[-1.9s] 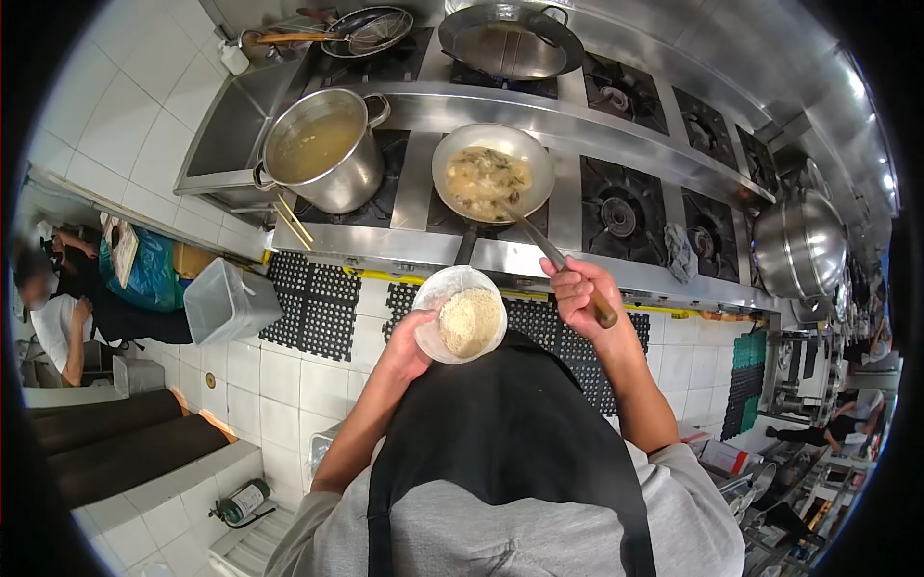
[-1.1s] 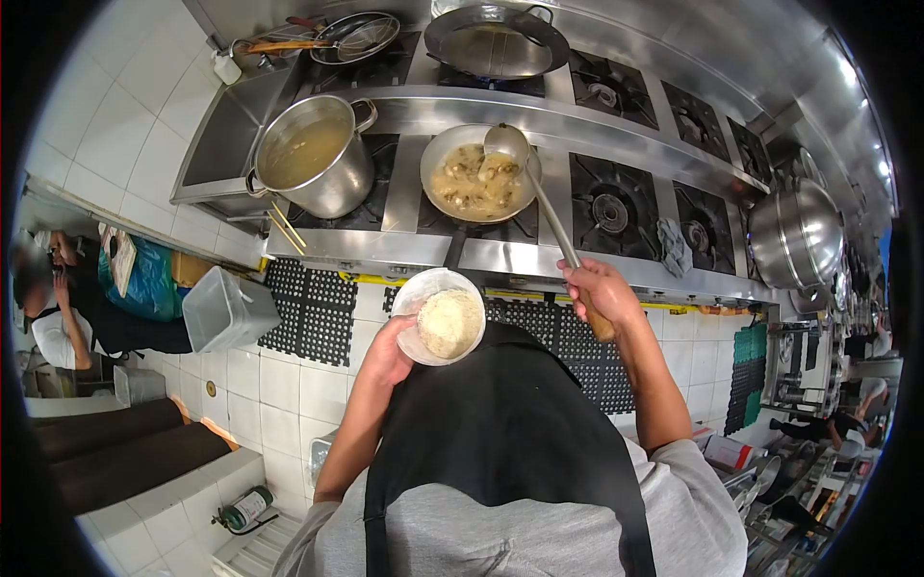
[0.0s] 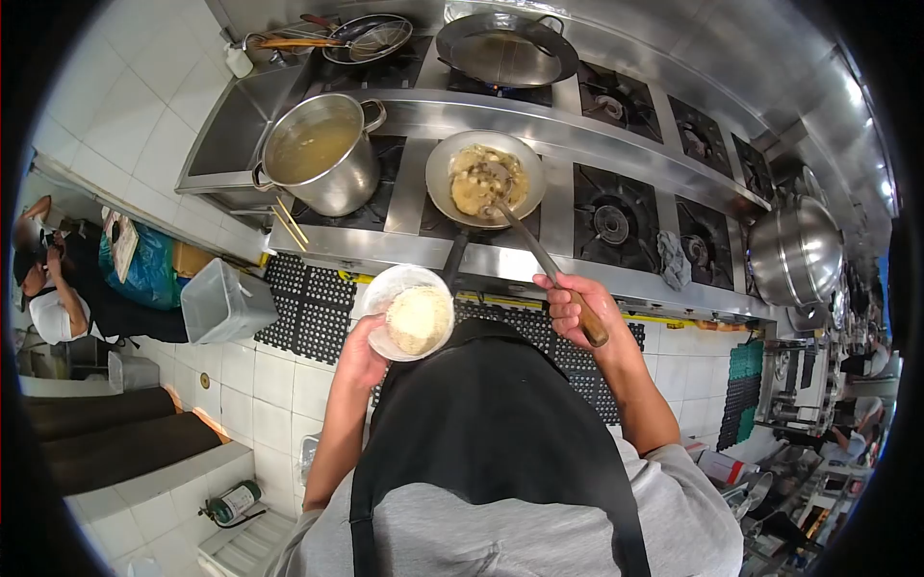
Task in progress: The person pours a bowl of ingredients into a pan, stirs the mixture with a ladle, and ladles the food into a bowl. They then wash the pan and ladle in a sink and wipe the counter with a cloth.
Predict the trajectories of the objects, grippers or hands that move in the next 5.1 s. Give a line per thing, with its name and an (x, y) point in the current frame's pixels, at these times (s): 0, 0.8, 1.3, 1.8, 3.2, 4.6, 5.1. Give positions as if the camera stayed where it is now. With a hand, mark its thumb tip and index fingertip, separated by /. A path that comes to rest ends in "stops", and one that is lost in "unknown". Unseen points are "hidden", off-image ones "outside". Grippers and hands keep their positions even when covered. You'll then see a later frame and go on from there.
metal ladle with wooden handle: (539, 252) (564, 211) (524, 252) (544, 258) (553, 230) (558, 233) (566, 248)
round translucent plastic bowl: (407, 313) (361, 302) (354, 311) (354, 311) (392, 254) (437, 185) (463, 142)
left hand: (379, 316)/(395, 301) (335, 308)/(347, 298) (328, 318)/(341, 307) (330, 317)/(344, 303) (365, 258)/(371, 251) (423, 185)/(406, 150) (457, 142)/(446, 105)
right hand: (560, 275)/(543, 280) (570, 268)/(568, 268) (545, 270)/(524, 274) (570, 277)/(546, 283) (567, 300)/(565, 293) (572, 308)/(569, 296) (571, 318)/(571, 304)

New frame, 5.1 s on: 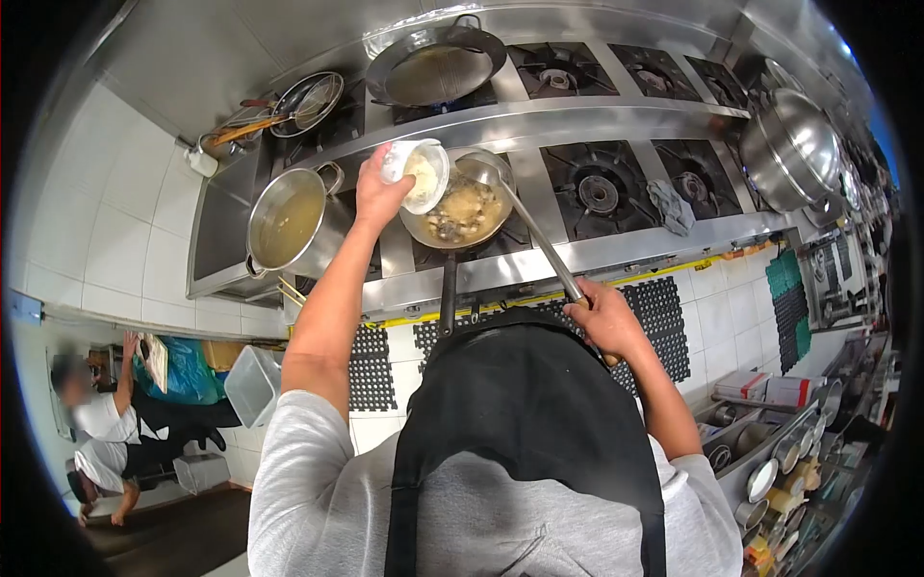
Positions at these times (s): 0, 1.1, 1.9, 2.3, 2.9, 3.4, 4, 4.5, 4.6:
metal ladle with wooden handle: (543, 242) (542, 237) (522, 235) (525, 221) (524, 251) (543, 207) (529, 231) (522, 249) (526, 249)
round translucent plastic bowl: (416, 175) (408, 144) (381, 244) (414, 305) (442, 320) (416, 334) (431, 335) (489, 290) (506, 287)
left hand: (409, 178)/(387, 146) (408, 154)/(375, 131) (359, 252)/(365, 251) (385, 312)/(393, 306) (412, 326)/(420, 315) (389, 343)/(398, 333) (396, 335)/(411, 321) (472, 235)/(496, 250) (499, 226)/(519, 247)
right hand: (569, 309)/(567, 295) (563, 301)/(563, 294) (537, 264)/(528, 271) (538, 270)/(534, 269) (543, 261)/(523, 275) (557, 249)/(555, 255) (577, 277)/(581, 261) (599, 248)/(571, 282) (608, 253)/(573, 283)

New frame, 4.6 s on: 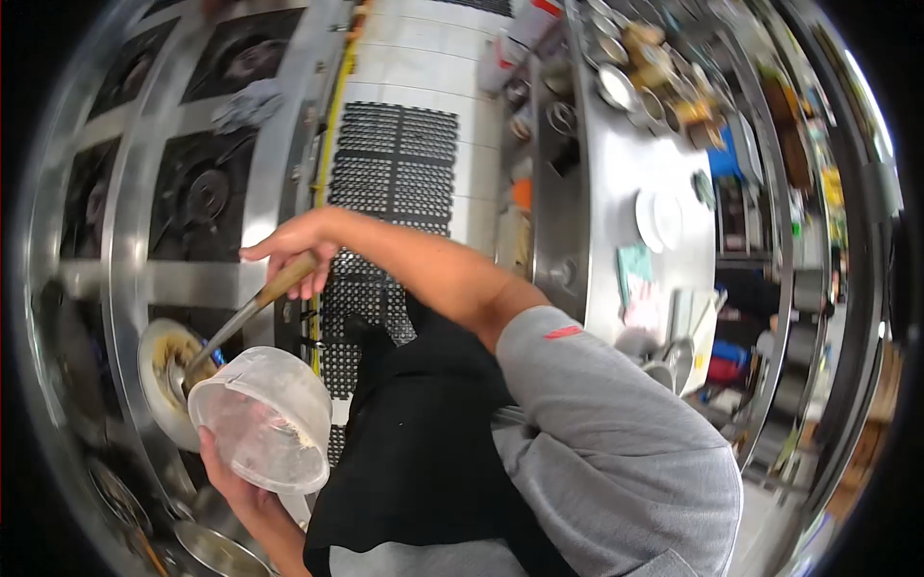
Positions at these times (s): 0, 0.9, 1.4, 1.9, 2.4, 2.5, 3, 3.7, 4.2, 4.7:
metal ladle with wooden handle: (241, 319) hidden hidden hidden hidden hidden hidden (229, 335) stops
round translucent plastic bowl: (263, 420) (473, 261) (468, 288) (474, 289) (498, 310) (500, 306) hidden hidden hidden hidden
white rectangular ingredient bin: hidden (514, 306) (511, 307) (501, 313) (498, 302) (496, 308) (505, 327) hidden hidden hidden
left hand: (196, 429)/(221, 390) (461, 245)/(452, 240) (461, 273)/(452, 271) (468, 274)/(460, 272) (496, 307)/(479, 294) (494, 307)/(477, 295) (494, 309)/(483, 304) (403, 370)/(386, 355) (416, 497)/(418, 496) (326, 459)/(320, 448)
right hand: (243, 255)/(276, 297) (482, 286)/(476, 293) (496, 320)/(512, 323) (488, 318)/(493, 328) (497, 333)/(495, 335) (497, 332)/(495, 334) (500, 339)/(526, 336) (420, 295)/(418, 290) (331, 199)/(331, 199) (245, 345)/(213, 308)

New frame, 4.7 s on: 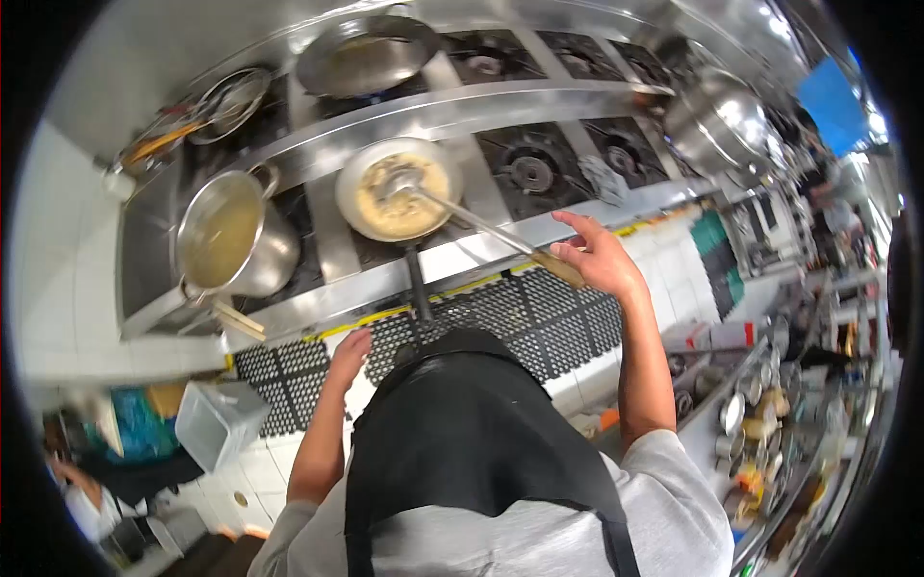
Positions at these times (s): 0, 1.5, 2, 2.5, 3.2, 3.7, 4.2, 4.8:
grey cleaning cloth: (603, 179) (451, 144) (560, 226) (470, 246) (369, 292) (536, 213) (459, 123) (312, 213)
left hand: (367, 340)/(368, 333) (435, 471)/(426, 468) (405, 430)/(399, 431) (352, 438)/(350, 436) (331, 477)/(331, 475) (365, 451)/(365, 446) (405, 471)/(405, 470) (425, 498)/(425, 497)
right hand: (558, 247)/(561, 217) (458, 159)/(449, 146) (570, 236)/(561, 221) (460, 269)/(466, 244) (377, 311)/(367, 298) (545, 223)/(546, 212) (465, 128)/(470, 114) (324, 220)/(327, 216)

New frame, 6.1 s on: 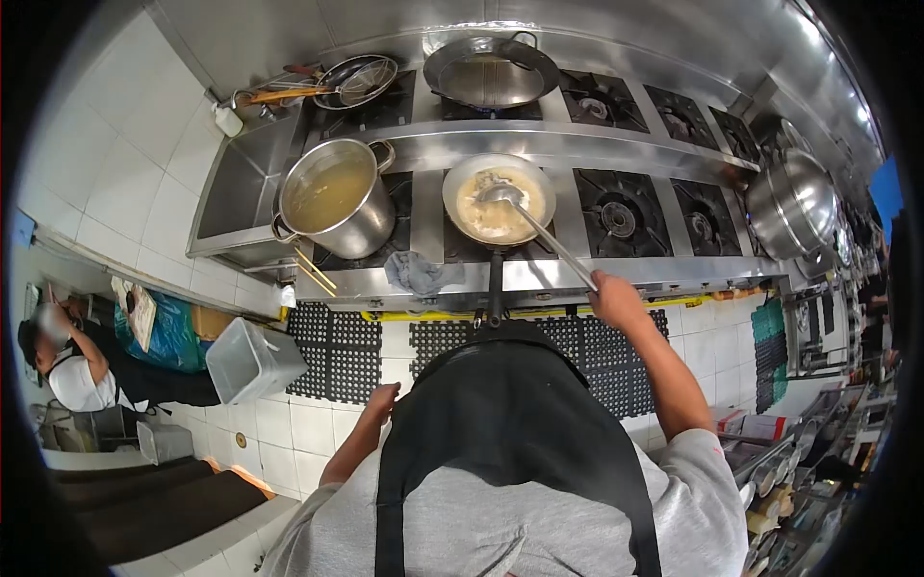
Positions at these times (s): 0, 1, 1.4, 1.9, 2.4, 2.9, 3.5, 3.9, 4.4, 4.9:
metal ladle with wooden handle: (550, 241) (536, 257) (558, 240) (533, 236) (554, 266) (582, 235) (536, 256) (550, 259) (575, 227) (552, 252)
left hand: (402, 388)/(401, 389) (402, 430)/(399, 421) (404, 425)/(400, 416) (402, 436)/(396, 424) (398, 434)/(393, 421) (401, 435)/(396, 421) (401, 435)/(397, 426) (403, 435)/(398, 421) (408, 426)/(405, 418) (405, 434)/(402, 423)
right hand: (592, 297)/(600, 285) (560, 277)/(546, 280) (574, 283)/(568, 281) (544, 282)/(545, 284) (581, 294)/(566, 295) (598, 288)/(593, 284) (556, 270)/(542, 275) (570, 278)/(556, 282) (585, 262)/(580, 263) (555, 285)/(555, 287)

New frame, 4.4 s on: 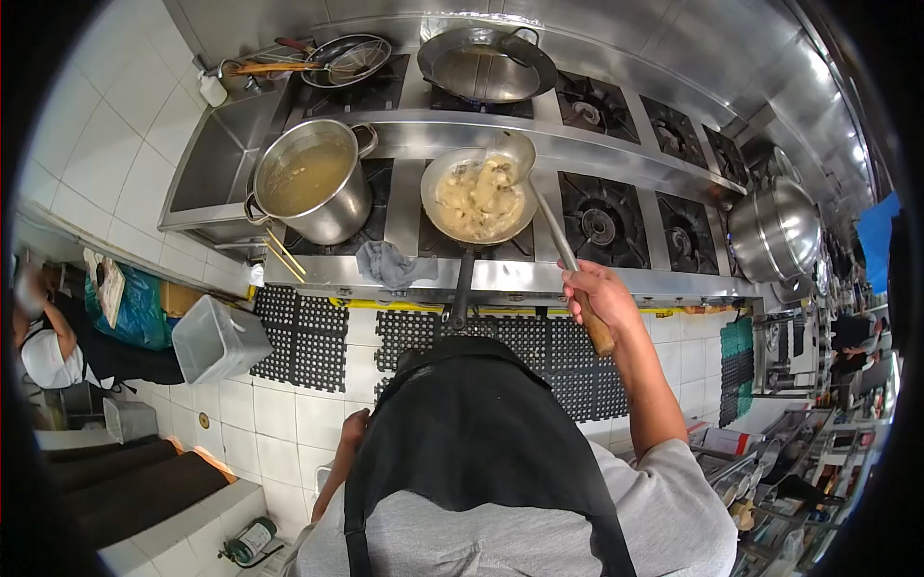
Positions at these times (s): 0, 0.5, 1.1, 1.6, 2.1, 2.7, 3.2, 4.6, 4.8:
metal ladle with wooden handle: (557, 234) (528, 256) (527, 262) (559, 249) (552, 241) (522, 267) (549, 248) (543, 269) (557, 252)
right hand: (566, 273)/(561, 273) (531, 291)/(531, 293) (550, 285)/(535, 286) (571, 285)/(559, 280) (553, 288)/(555, 289) (549, 279)/(531, 285) (561, 283)/(553, 282) (567, 299)/(547, 296) (578, 292)/(564, 287)

